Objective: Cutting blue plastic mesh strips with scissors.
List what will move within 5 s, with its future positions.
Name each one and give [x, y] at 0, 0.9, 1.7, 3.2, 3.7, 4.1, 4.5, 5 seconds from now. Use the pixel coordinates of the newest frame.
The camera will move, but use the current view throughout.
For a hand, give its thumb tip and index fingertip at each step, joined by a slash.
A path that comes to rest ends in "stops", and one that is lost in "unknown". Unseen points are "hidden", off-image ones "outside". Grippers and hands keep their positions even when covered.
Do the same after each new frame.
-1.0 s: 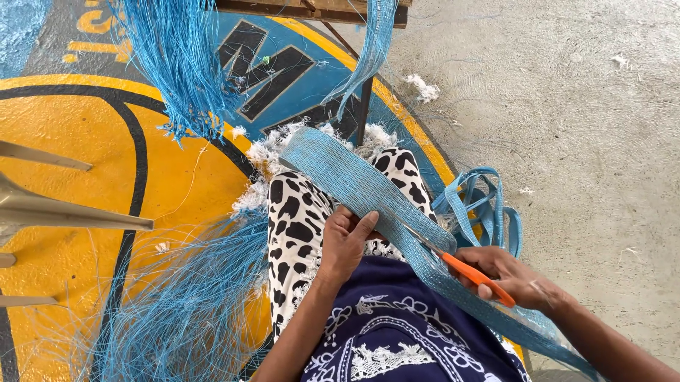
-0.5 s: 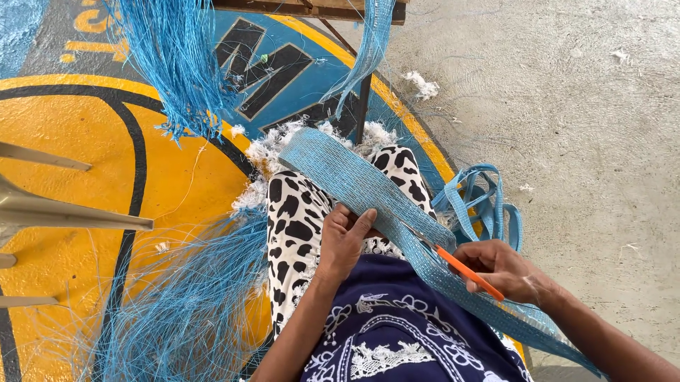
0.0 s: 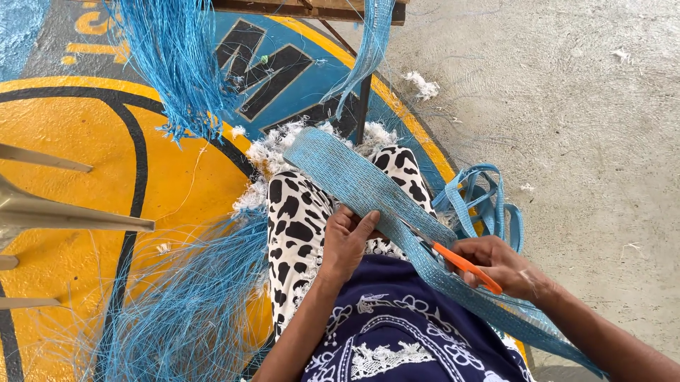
orange-handled scissors: [454, 259] [458, 256] [458, 265] [455, 259] [456, 259] [456, 258] [448, 252] [447, 245]
left hand: [375, 214]/[373, 221] [385, 218]/[388, 219] [375, 212]/[377, 215] [375, 210]/[379, 220] [383, 218]/[385, 225] [388, 221]/[389, 226] [382, 217]/[385, 219] [383, 217]/[381, 224]
right hand: [465, 279]/[456, 279] [471, 277]/[456, 272] [468, 293]/[463, 279] [465, 287]/[449, 266] [469, 281]/[453, 270] [467, 279]/[450, 267] [457, 275]/[450, 265] [461, 267]/[447, 258]

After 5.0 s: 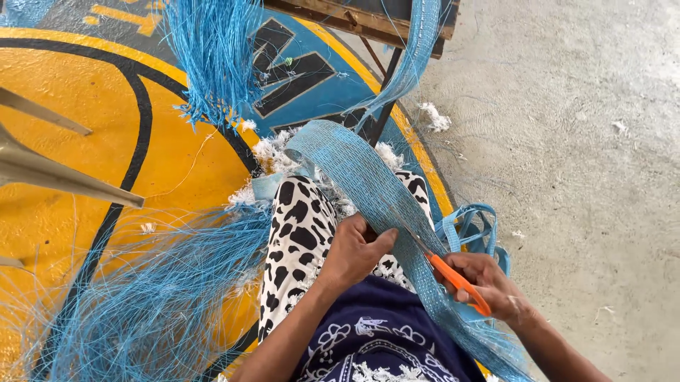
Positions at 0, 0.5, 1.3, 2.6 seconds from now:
left hand: [394, 232]/[391, 238] [391, 231]/[384, 240] [395, 241]/[390, 244] [380, 214]/[376, 222]

